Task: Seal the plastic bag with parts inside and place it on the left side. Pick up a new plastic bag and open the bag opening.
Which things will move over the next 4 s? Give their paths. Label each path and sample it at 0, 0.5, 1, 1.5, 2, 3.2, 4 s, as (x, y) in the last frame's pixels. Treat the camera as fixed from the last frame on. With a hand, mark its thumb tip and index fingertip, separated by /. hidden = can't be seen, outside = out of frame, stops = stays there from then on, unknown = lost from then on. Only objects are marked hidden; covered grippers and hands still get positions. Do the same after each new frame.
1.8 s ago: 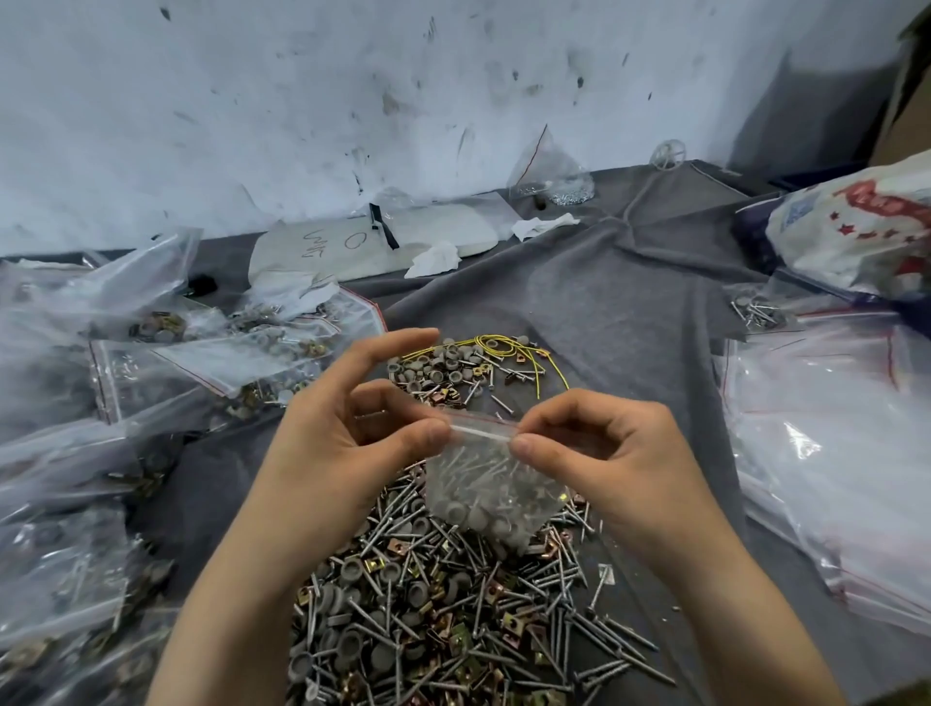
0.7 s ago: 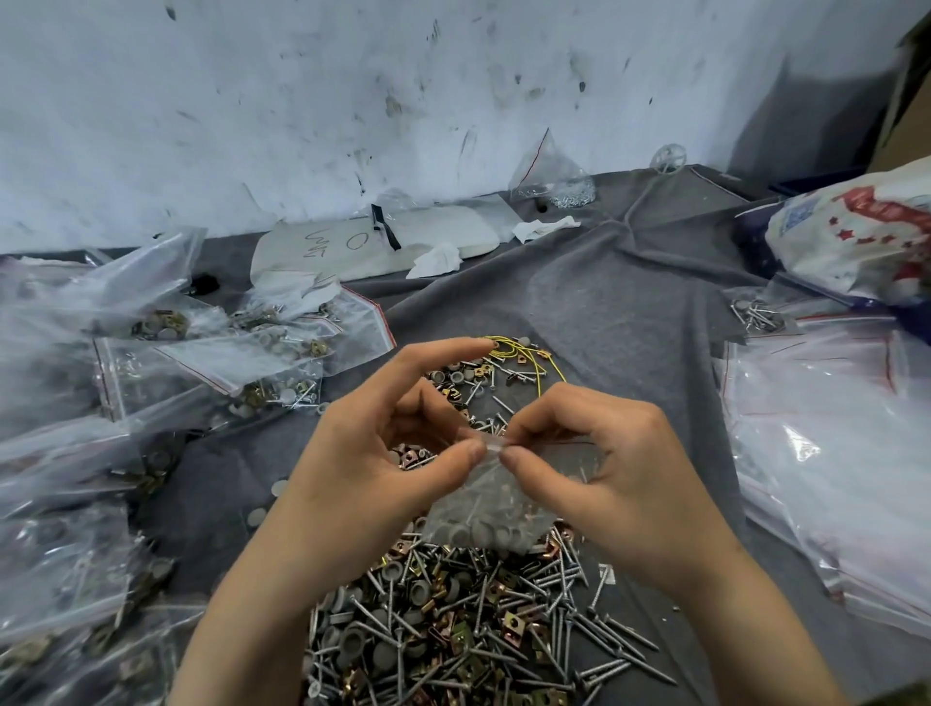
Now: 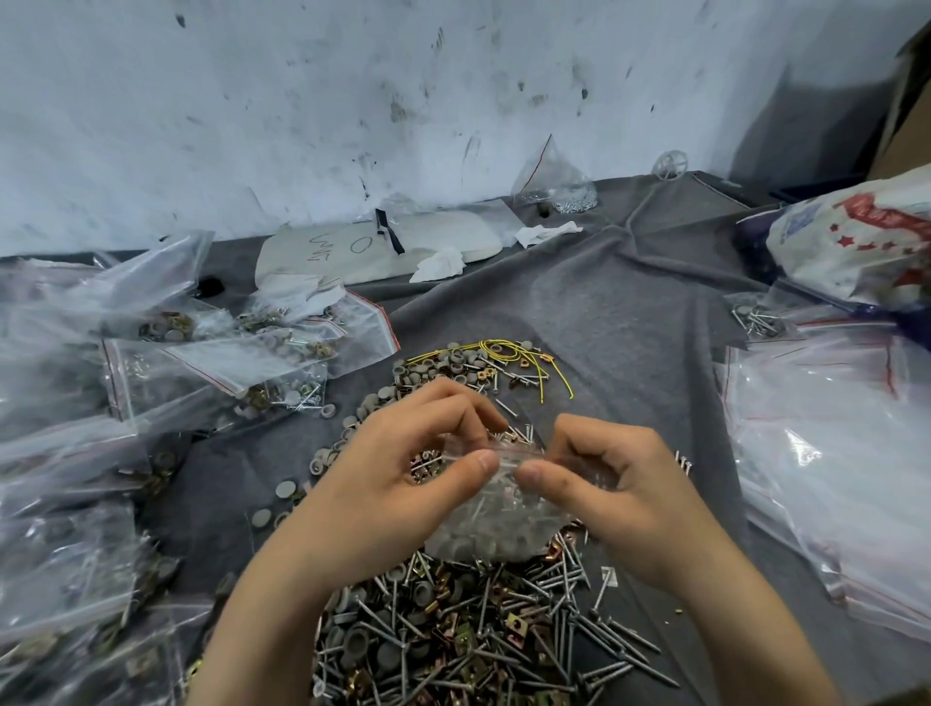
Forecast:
clear zip bag filled with parts: (496, 509) (528, 529) (524, 541) (529, 553) (513, 520) (339, 417) (339, 417)
clear zip bag with red strip: hidden hidden hidden hidden hidden (797, 408) (742, 420)
left hand: (500, 452)/(483, 469) (525, 466)/(491, 494) (547, 487)/(520, 522) (550, 476)/(539, 491) (507, 461)/(488, 487) (463, 493)/(479, 454) (486, 493)/(499, 458)
right hand: (510, 467)/(564, 494) (569, 448)/(591, 491) (572, 453)/(573, 503) (555, 466)/(538, 503) (587, 444)/(562, 491) (704, 434)/(744, 404) (769, 419)/(752, 399)

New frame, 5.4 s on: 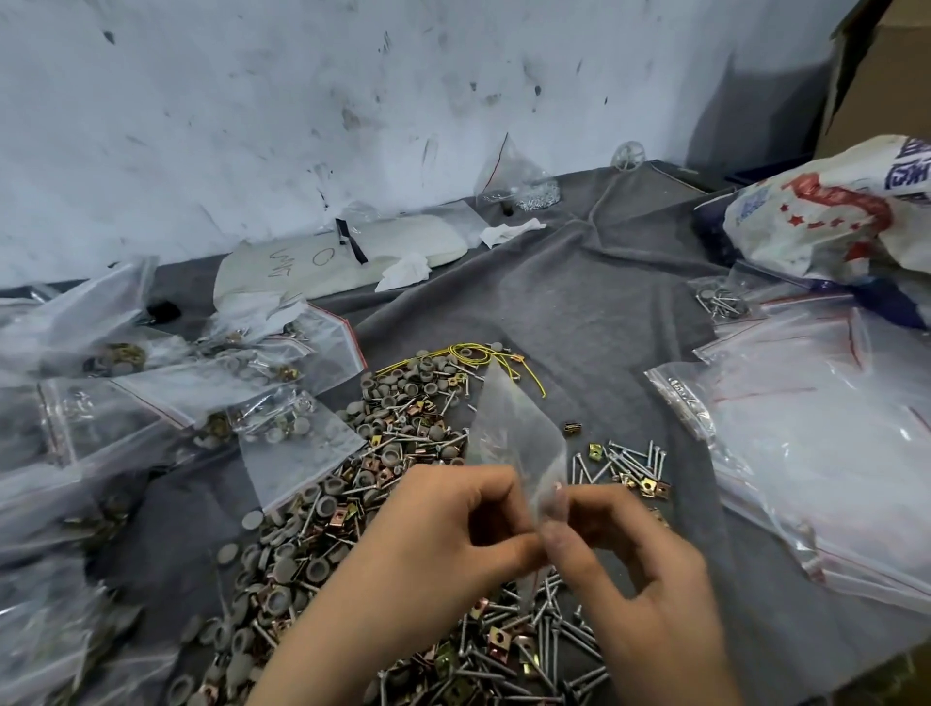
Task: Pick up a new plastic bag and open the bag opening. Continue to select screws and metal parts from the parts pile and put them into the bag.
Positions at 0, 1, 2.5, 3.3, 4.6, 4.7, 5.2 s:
clear zip bag with red strip: (516, 451) (558, 574) (430, 430) (433, 383) (426, 389) (422, 382) (411, 383)
left hand: (571, 548)/(525, 557) (525, 592)/(550, 617) (396, 423)/(411, 427) (382, 394)/(398, 399) (368, 395)/(383, 400) (357, 394)/(375, 397) (344, 394)/(364, 394)
right hand: (541, 534)/(536, 508) (574, 534)/(546, 558) (510, 383)/(507, 382) (478, 296)/(467, 287) (480, 331)/(474, 327) (479, 389)/(479, 390) (481, 393)/(480, 393)

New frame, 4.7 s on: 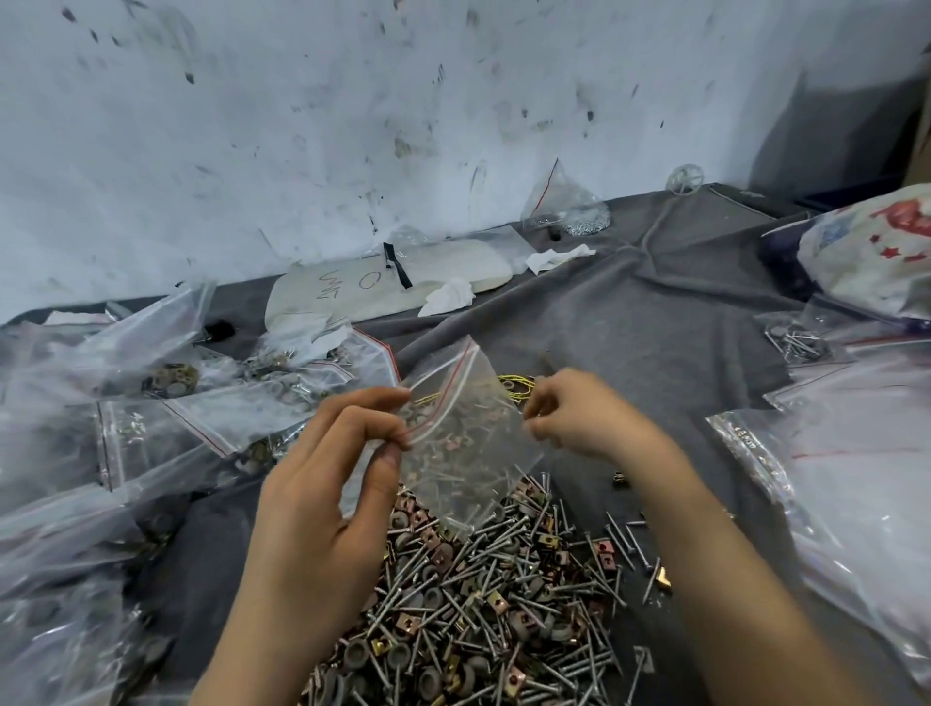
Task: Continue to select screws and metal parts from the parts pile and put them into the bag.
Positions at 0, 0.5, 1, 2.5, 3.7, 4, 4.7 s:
clear zip bag with red strip: (463, 434) (451, 434) (485, 464) (436, 442) (457, 450) (438, 452) (476, 471)
left hand: (393, 443)/(412, 444) (380, 442)/(400, 441) (421, 453)/(438, 457) (367, 440)/(387, 434) (396, 445)/(414, 441) (365, 433)/(383, 435) (432, 456)/(449, 460)
right hand: (521, 428)/(521, 429) (523, 432)/(522, 432) (452, 361)/(464, 339) (536, 403)/(534, 390) (526, 363)/(532, 367) (534, 483)/(548, 459) (501, 311)/(525, 301)

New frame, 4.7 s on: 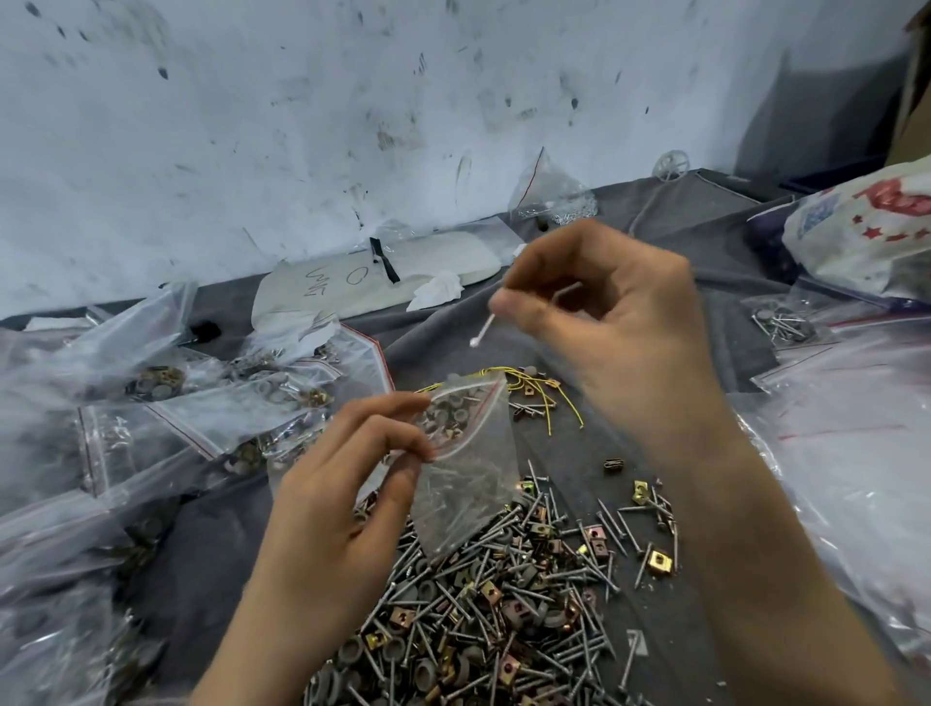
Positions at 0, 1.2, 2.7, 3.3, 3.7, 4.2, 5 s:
clear zip bag with red strip: (463, 463) (456, 471) (445, 476) (404, 466) (405, 467) (407, 461) (423, 450)
left hand: (417, 450)/(435, 454) (405, 448)/(421, 456) (395, 444)/(414, 452) (354, 431)/(372, 430) (348, 435)/(373, 429) (353, 433)/(373, 431) (371, 434)/(392, 435)
right hand: (482, 301)/(505, 290) (519, 384)/(530, 389) (425, 365)/(435, 352) (489, 424)/(475, 424) (469, 450)/(468, 442) (468, 443)/(467, 436) (498, 353)/(493, 341)

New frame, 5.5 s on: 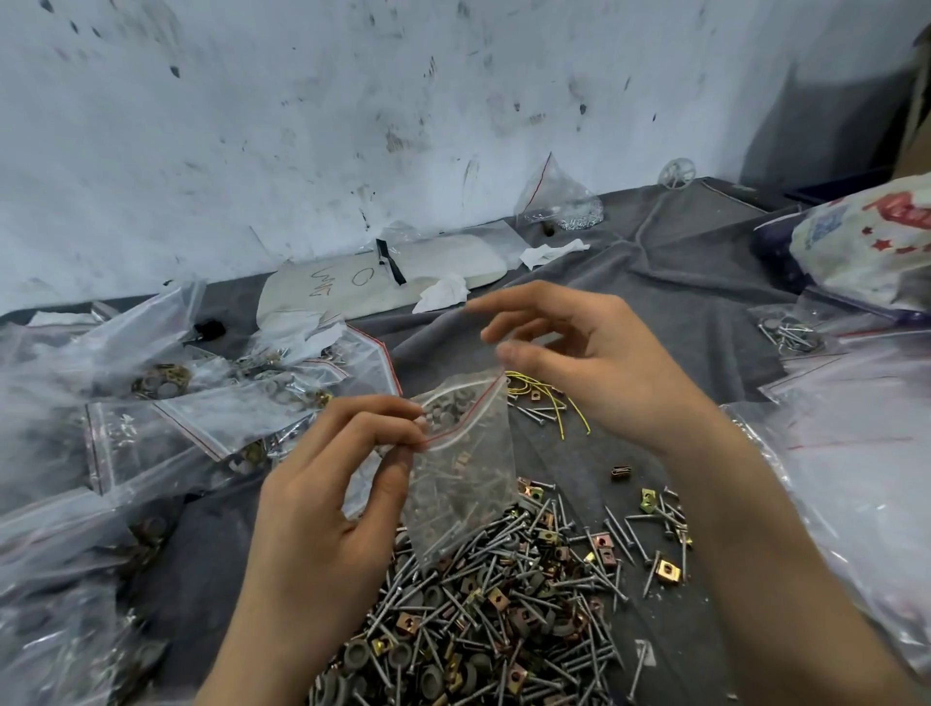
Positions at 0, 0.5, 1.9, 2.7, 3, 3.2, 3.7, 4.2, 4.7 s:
clear zip bag with red strip: (458, 463) (448, 462) (448, 464) (446, 466) (445, 466) (441, 466) (433, 468) (446, 470) (441, 468)
left hand: (407, 441)/(429, 444) (396, 440)/(416, 442) (397, 437)/(417, 440) (394, 438)/(417, 442) (395, 438)/(417, 440) (390, 437)/(411, 440) (386, 439)/(407, 438) (403, 442)/(425, 447) (395, 441)/(413, 443)
right hand: (492, 350)/(466, 313) (518, 480)/(509, 476) (518, 481)/(511, 477) (527, 413)/(519, 409) (511, 469)/(501, 459) (502, 488)/(499, 476) (511, 440)/(497, 439) (462, 368)/(465, 349) (513, 390)/(508, 387)

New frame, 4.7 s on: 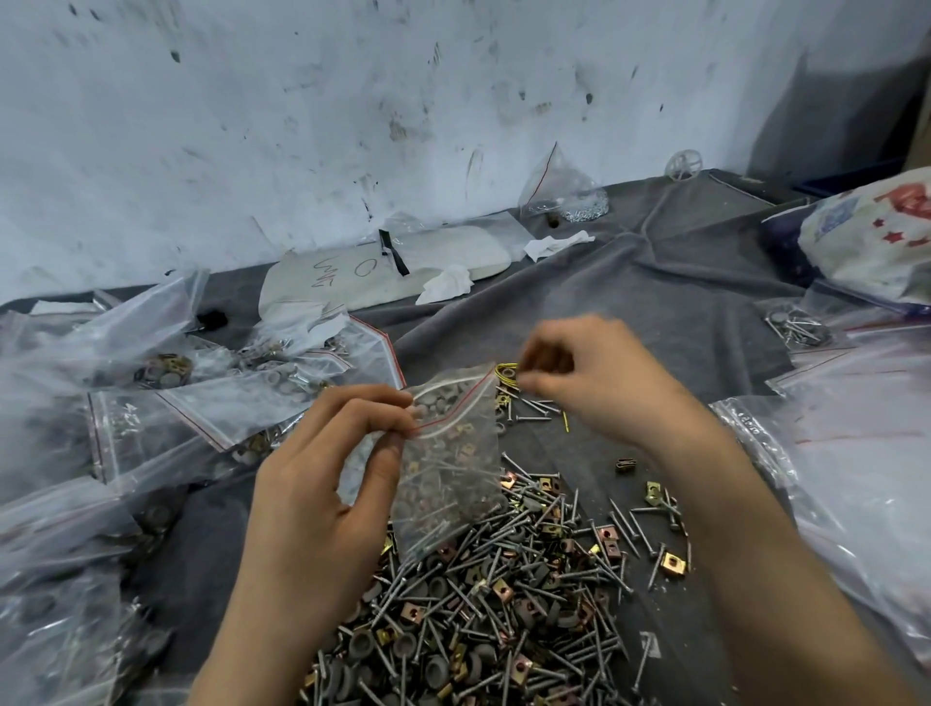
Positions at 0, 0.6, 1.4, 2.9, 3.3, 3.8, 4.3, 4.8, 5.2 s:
clear zip bag with red strip: (448, 459) (449, 460) (459, 468) (436, 462) stops
round gray plastic cap: hidden hidden hidden hidden hidden hidden (434, 353) (445, 503) (448, 505)
left hand: (402, 432)/(419, 433) (404, 431)/(421, 436) (411, 431)/(435, 438) (386, 430)/(408, 429) (373, 426)/(396, 425) (375, 425)/(396, 425) (389, 429)/(410, 432) stops
right hand: (519, 382)/(514, 379) (552, 484)/(541, 470) (456, 374)/(442, 367) (474, 368)/(471, 359) (490, 333)/(473, 300) (466, 468)/(466, 457) (436, 355)/(435, 338) (500, 428)/(493, 420) (507, 430)/(495, 422)

